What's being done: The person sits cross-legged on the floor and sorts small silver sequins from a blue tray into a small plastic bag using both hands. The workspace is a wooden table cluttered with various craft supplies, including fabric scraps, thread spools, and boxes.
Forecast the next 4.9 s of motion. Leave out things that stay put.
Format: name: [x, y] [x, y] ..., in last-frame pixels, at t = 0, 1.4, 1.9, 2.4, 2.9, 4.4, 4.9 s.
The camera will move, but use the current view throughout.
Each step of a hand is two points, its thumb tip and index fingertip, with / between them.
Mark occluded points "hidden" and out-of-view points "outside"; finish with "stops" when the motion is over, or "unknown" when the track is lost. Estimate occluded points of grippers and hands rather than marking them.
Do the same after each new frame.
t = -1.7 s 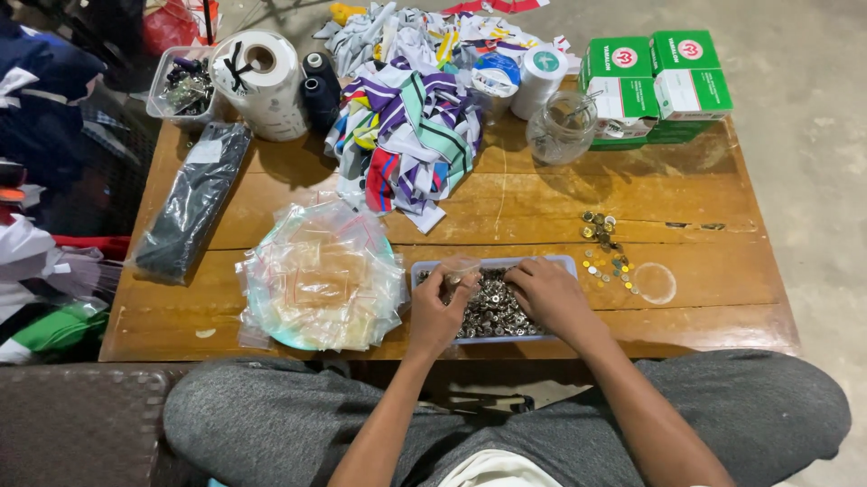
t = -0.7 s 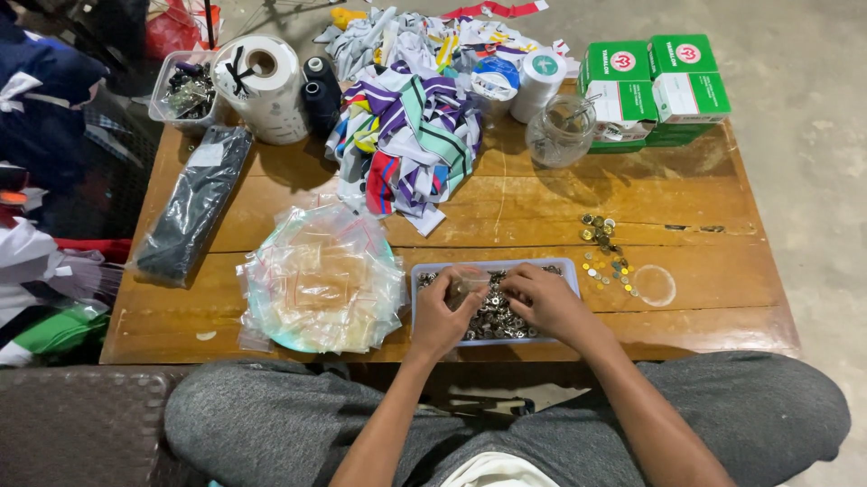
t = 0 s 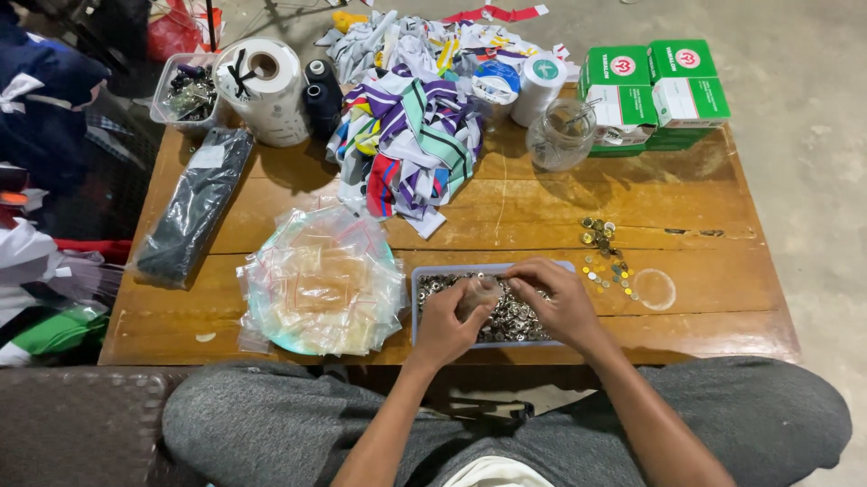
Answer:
left hand: [495, 303]/[487, 296] [479, 286]/[488, 287] [482, 288]/[490, 286] [496, 309]/[500, 296] [481, 290]/[476, 288] [502, 307]/[485, 285] [493, 300]/[493, 288]
right hand: [510, 283]/[503, 275] [510, 313]/[494, 295] [511, 305]/[497, 291] [511, 296]/[508, 287] [500, 302]/[490, 287] [509, 284]/[506, 278] [512, 282]/[502, 277]

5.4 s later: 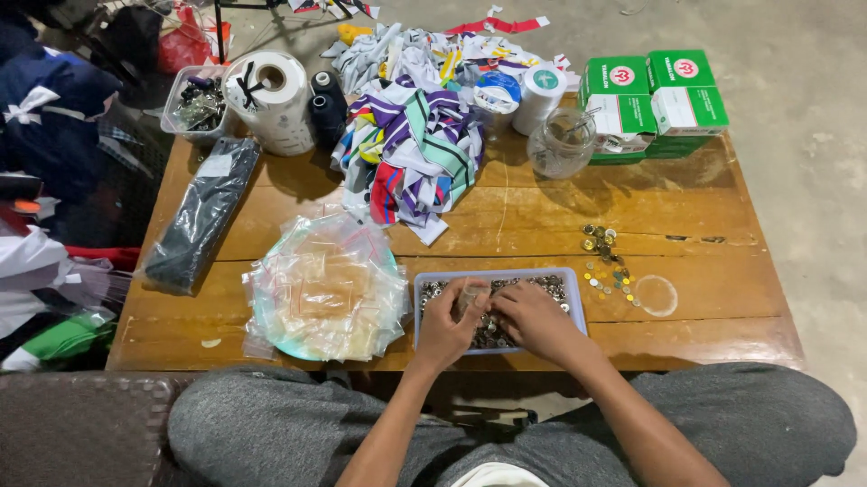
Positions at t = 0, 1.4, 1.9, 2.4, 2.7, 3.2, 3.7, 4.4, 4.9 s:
left hand: [485, 294]/[486, 287] [488, 296]/[490, 290] [488, 295]/[489, 289] [487, 296]/[487, 288] [486, 295]/[489, 289] [487, 293]/[490, 287] [496, 301]/[490, 289] [474, 288]/[469, 273] [484, 299]/[468, 264]
right hand: [502, 324]/[492, 310] [509, 308]/[493, 298] [515, 310]/[499, 299] [509, 301]/[497, 290] [511, 303]/[499, 294] [516, 308]/[498, 301] [512, 293]/[505, 282] [527, 291]/[514, 272] [524, 299]/[521, 288]

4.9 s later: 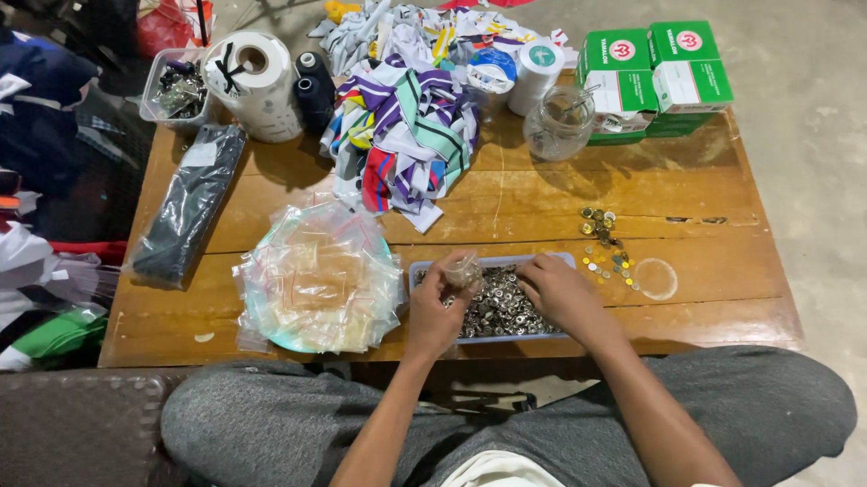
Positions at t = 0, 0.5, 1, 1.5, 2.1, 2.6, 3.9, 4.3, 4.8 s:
small clear plastic bag: [461, 273] [465, 277] [468, 280] [490, 303] [487, 296] [478, 290] [472, 287] stops
left hand: [480, 288]/[463, 252] [487, 289]/[472, 260] [487, 292]/[474, 271] [492, 318]/[500, 294] [495, 310]/[493, 289] [491, 296]/[485, 287] [493, 294]/[485, 275] stops
right hand: [522, 286]/[518, 275] [517, 290]/[515, 280] [519, 286]/[511, 273] [504, 293]/[490, 285] [518, 289]/[501, 273] [503, 301]/[499, 289] [513, 278]/[502, 265] [525, 276]/[505, 264] [529, 284]/[527, 280]

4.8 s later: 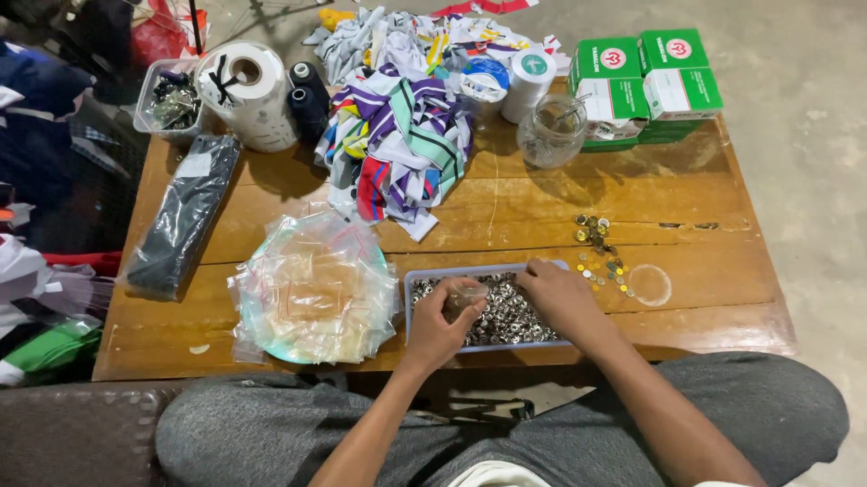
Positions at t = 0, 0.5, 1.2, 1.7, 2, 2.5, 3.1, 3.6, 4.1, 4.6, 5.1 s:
small clear plastic bag: [465, 296] [480, 303] [475, 303] [469, 299] [468, 296] [467, 296] [460, 290] [465, 290] [467, 294] [469, 296] [482, 311]
left hand: [486, 305]/[478, 289] [491, 320]/[490, 296] [489, 308]/[486, 303] [487, 303]/[484, 297] [486, 301]/[482, 295] [484, 302]/[481, 293] [475, 299]/[471, 276] [490, 308]/[469, 273] [483, 309]/[471, 276] [488, 306]/[477, 277] [495, 322]/[489, 308]
right hand: [525, 292]/[523, 288] [499, 300]/[488, 290] [517, 305]/[511, 296] [518, 299]/[510, 284] [516, 290]/[507, 284] [513, 297]/[498, 287] [532, 302]/[526, 293] [530, 301]/[521, 289] [524, 293]/[521, 288] [524, 299]/[517, 293] [503, 309]/[484, 298]

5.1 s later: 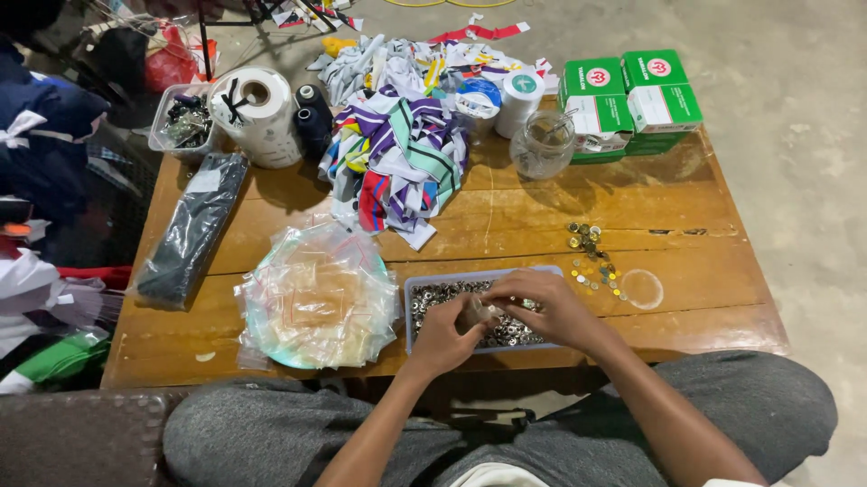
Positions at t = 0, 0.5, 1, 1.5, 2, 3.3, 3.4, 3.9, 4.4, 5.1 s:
small clear plastic bag: [478, 311] [472, 306] [468, 302] [478, 314] [481, 305] [477, 307] [477, 306] [468, 295] [465, 301] [475, 305]
left hand: [492, 322]/[485, 309] [487, 312]/[472, 311] [483, 309]/[480, 301] [490, 325]/[487, 304] [493, 325]/[486, 300] [477, 321]/[487, 300] [474, 325]/[484, 295] [481, 309]/[474, 299] [478, 302]/[479, 293] [486, 314]/[479, 302]
right hand: [498, 308]/[479, 297] [511, 317]/[508, 310] [514, 309]/[505, 304] [500, 307]/[484, 293] [500, 294]/[486, 282] [506, 309]/[488, 293] [506, 305]/[490, 291] [502, 308]/[494, 287] [516, 311]/[504, 308] [507, 296]/[496, 289]

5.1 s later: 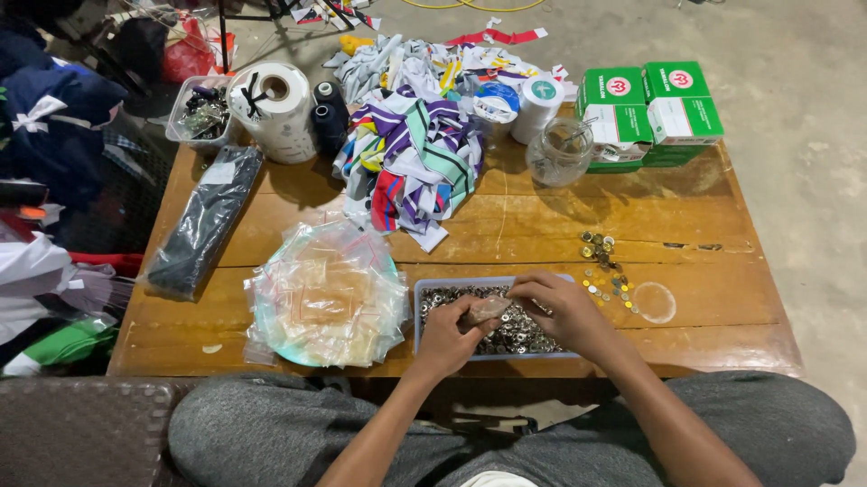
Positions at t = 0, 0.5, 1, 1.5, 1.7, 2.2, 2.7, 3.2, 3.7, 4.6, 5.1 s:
left hand: [499, 320]/[492, 307] [488, 331]/[493, 318] [488, 327]/[495, 315] [496, 315]/[490, 305] [496, 311]/[486, 291] [489, 306]/[483, 297] [487, 305]/[486, 289] [500, 316]/[487, 299] stops
right hand: [520, 302]/[509, 294] [511, 317]/[498, 309] [507, 322]/[497, 313] [514, 310]/[507, 293] [497, 325]/[487, 302] [511, 326]/[505, 311] [510, 312]/[505, 298] [513, 316]/[504, 305] [512, 319]/[502, 303] [513, 321]/[507, 309] [511, 325]/[509, 314]

